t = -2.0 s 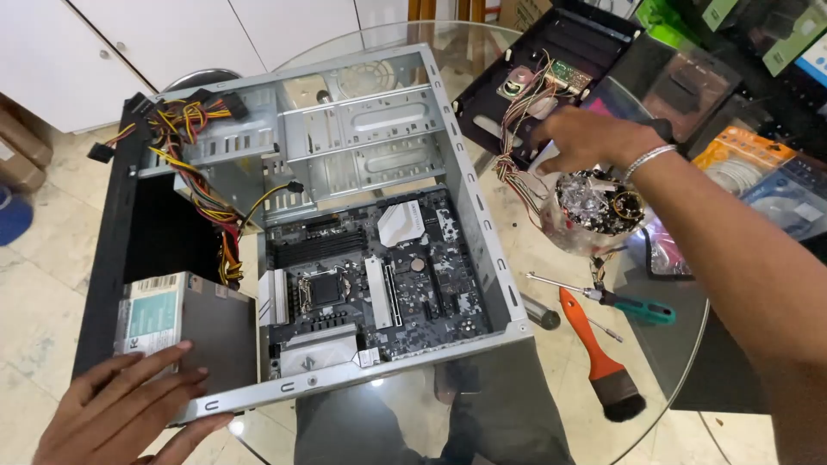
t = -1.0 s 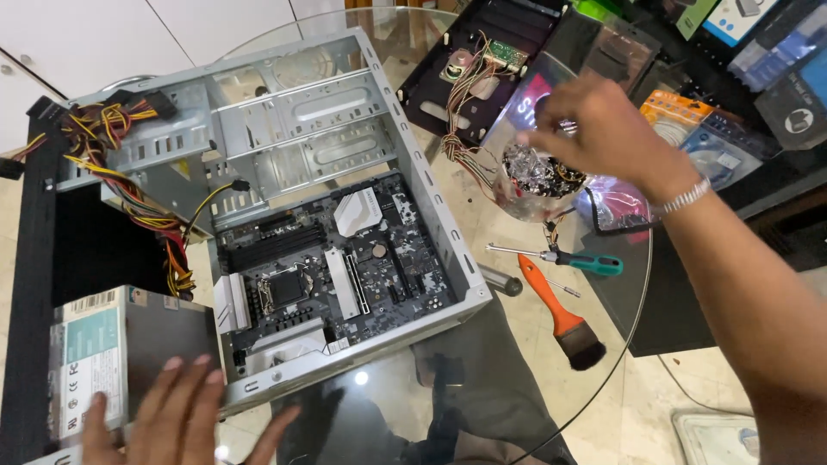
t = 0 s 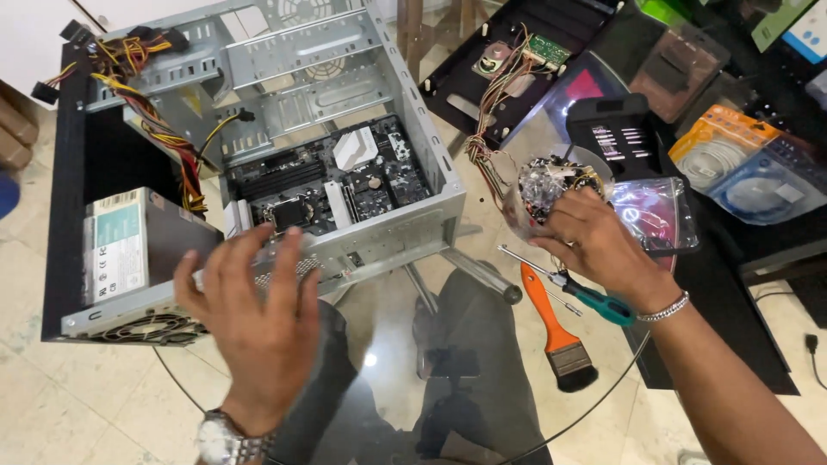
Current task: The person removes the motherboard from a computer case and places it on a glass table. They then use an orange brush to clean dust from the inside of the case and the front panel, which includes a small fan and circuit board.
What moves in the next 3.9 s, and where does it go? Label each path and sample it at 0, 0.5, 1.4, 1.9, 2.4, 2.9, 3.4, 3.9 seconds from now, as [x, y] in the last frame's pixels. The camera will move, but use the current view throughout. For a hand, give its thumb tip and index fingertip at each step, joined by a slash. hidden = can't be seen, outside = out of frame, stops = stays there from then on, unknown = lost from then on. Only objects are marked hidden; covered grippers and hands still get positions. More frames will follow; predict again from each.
black and silver motherboard: [331, 191] [331, 191] [339, 203] [338, 204] [336, 198] [322, 186] [299, 184] [318, 179]
left hand: [319, 252]/[293, 226] [486, 285]/[488, 265] [274, 172]/[269, 177] [275, 154]/[264, 163] [267, 139]/[256, 153] [258, 152]/[223, 154] [228, 167]/[160, 154] [245, 155]/[223, 138]
right hand: [528, 248]/[549, 245] [545, 233]/[548, 220] [338, 154]/[355, 148] [333, 162]/[336, 149] [321, 129]/[321, 126] [293, 128]/[317, 110] [281, 120]/[305, 109] [296, 110]/[317, 104]

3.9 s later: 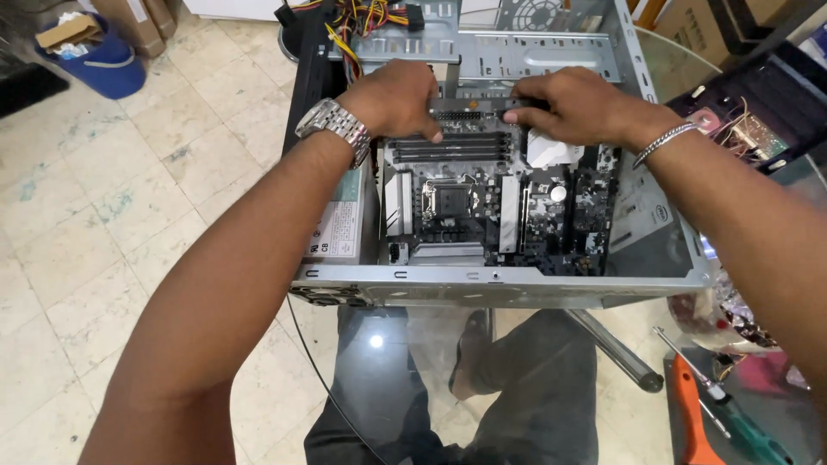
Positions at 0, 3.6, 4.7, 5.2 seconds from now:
black and silver motherboard: [498, 191] [811, 346] [547, 427] [549, 423]
left hand: [442, 145]/[424, 120] [513, 360]/[538, 289] [464, 393]/[430, 379] [458, 375]/[431, 363]
right hand: [508, 118]/[524, 117] outside [568, 343]/[575, 325] [575, 345]/[572, 322]

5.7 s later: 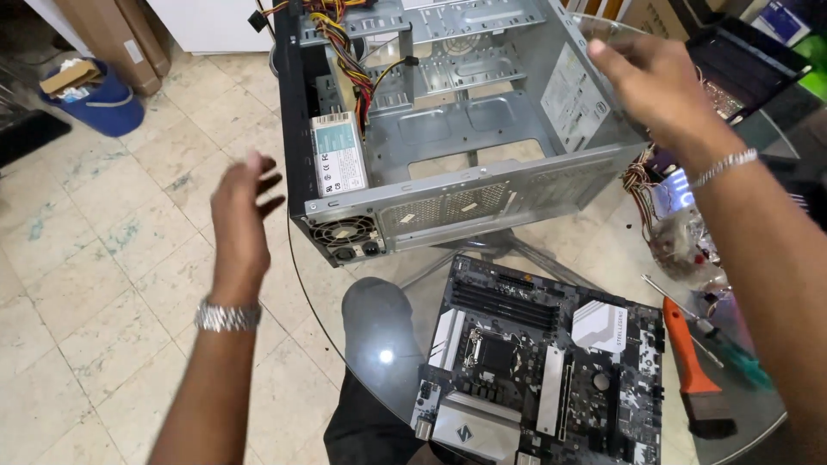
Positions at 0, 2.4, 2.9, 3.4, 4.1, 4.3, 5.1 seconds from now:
open metal computer case: [446, 116] [449, 35] [423, 41] [491, 28] [502, 22] [521, 39] [524, 5]
right hand: [589, 46]/[600, 51] [462, 179]/[451, 193] [427, 186]/[415, 196] [583, 115]/[681, 56] [508, 180]/[495, 173] [603, 144]/[671, 94] [484, 200]/[537, 154]

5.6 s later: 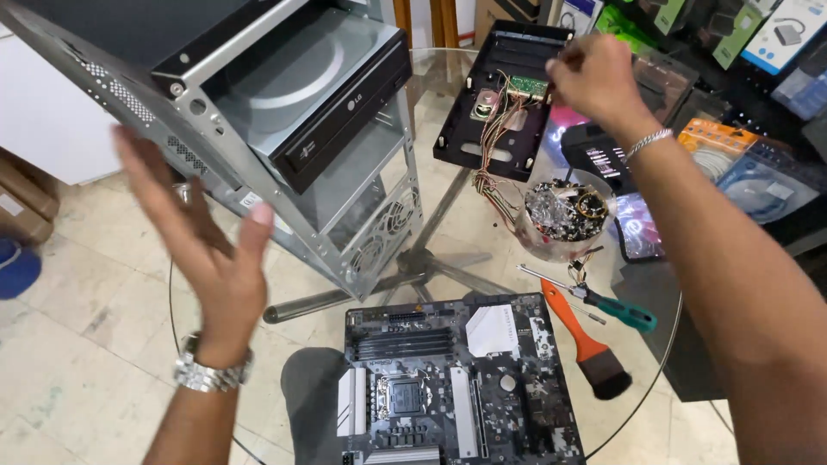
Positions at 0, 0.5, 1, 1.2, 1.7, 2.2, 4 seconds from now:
black and silver motherboard: [455, 387] [455, 387] [455, 387] [455, 387] [455, 387] [455, 387] [458, 438]
open metal computer case: [271, 129] [286, 135] [268, 147] [268, 150] [278, 175] stops
black front panel with circuit board and wires: [507, 97] [504, 92] [505, 43] [493, 30] [501, 36] [516, 38] [771, 315]
clear round tub of screws: [565, 217] [565, 217] [565, 217] [565, 217] [572, 215] [568, 221] [472, 238]
left hand: [264, 208]/[116, 139] [337, 235]/[233, 185] [315, 242]/[222, 197] [325, 244]/[242, 200] [579, 261]/[558, 217] [546, 252]/[523, 261] outside
right hand: [551, 65]/[552, 72] [542, 130]/[538, 135] [561, 79]/[562, 82] [555, 69]/[546, 82] [556, 73]/[552, 91] [561, 82]/[556, 96] outside/[814, 337]

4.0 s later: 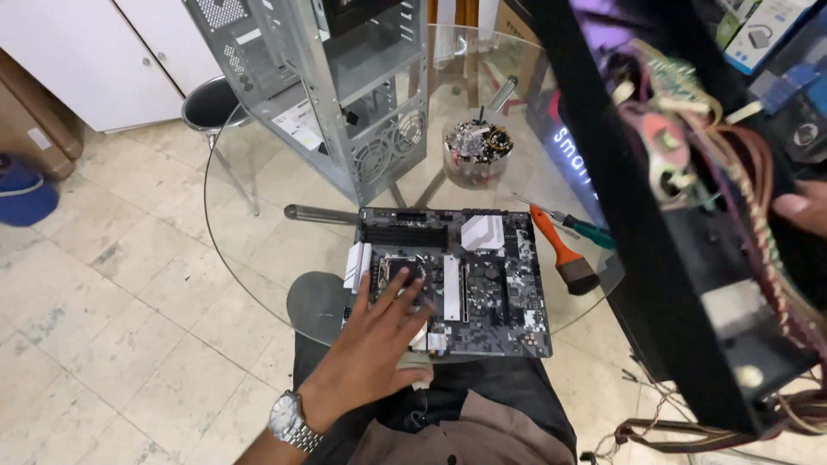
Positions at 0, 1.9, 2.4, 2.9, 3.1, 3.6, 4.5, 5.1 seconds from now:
black and silver motherboard: [447, 282] [316, 226] stops
black front panel with circuit board and wires: [698, 168] [206, 244] [204, 243] [189, 248] [189, 249] [196, 255] [148, 263] [89, 257]
orange-handled brush: [563, 252] hidden [230, 164] [134, 105] [83, 143] [28, 107] [39, 204] [108, 312]
left hand: [431, 372]/[432, 306] [169, 301]/[175, 251] [216, 308]/[198, 272] [217, 320]/[190, 292] [209, 322]/[187, 292] [194, 324]/[170, 282] [166, 337]/[135, 303] [111, 346]/[70, 300]

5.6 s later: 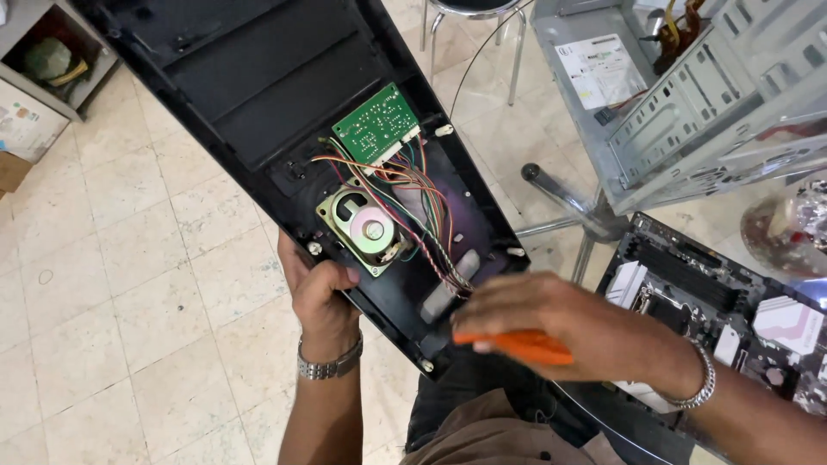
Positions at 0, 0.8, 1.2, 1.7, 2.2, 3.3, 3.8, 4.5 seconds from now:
black front panel with circuit board and wires: [329, 155] [299, 155] [307, 152] [313, 158] [307, 154] [346, 171] [360, 179] [357, 174]
orange-handled brush: [498, 342] [526, 258] [533, 229] [581, 251] [513, 319] [509, 254] [603, 245] [598, 209]
left hand: [352, 275]/[327, 213] [348, 295]/[314, 248] [357, 295]/[317, 236] [371, 293]/[343, 253] [373, 294]/[337, 242] [408, 310]/[379, 253] [406, 318]/[377, 260] [406, 323]/[361, 254]
right hand: [478, 344]/[449, 329] [494, 260]/[489, 237] [486, 255]/[476, 231] [513, 257]/[511, 239] [469, 319]/[453, 295] [468, 258]/[458, 236] [512, 228]/[508, 214] [527, 202]/[524, 178]

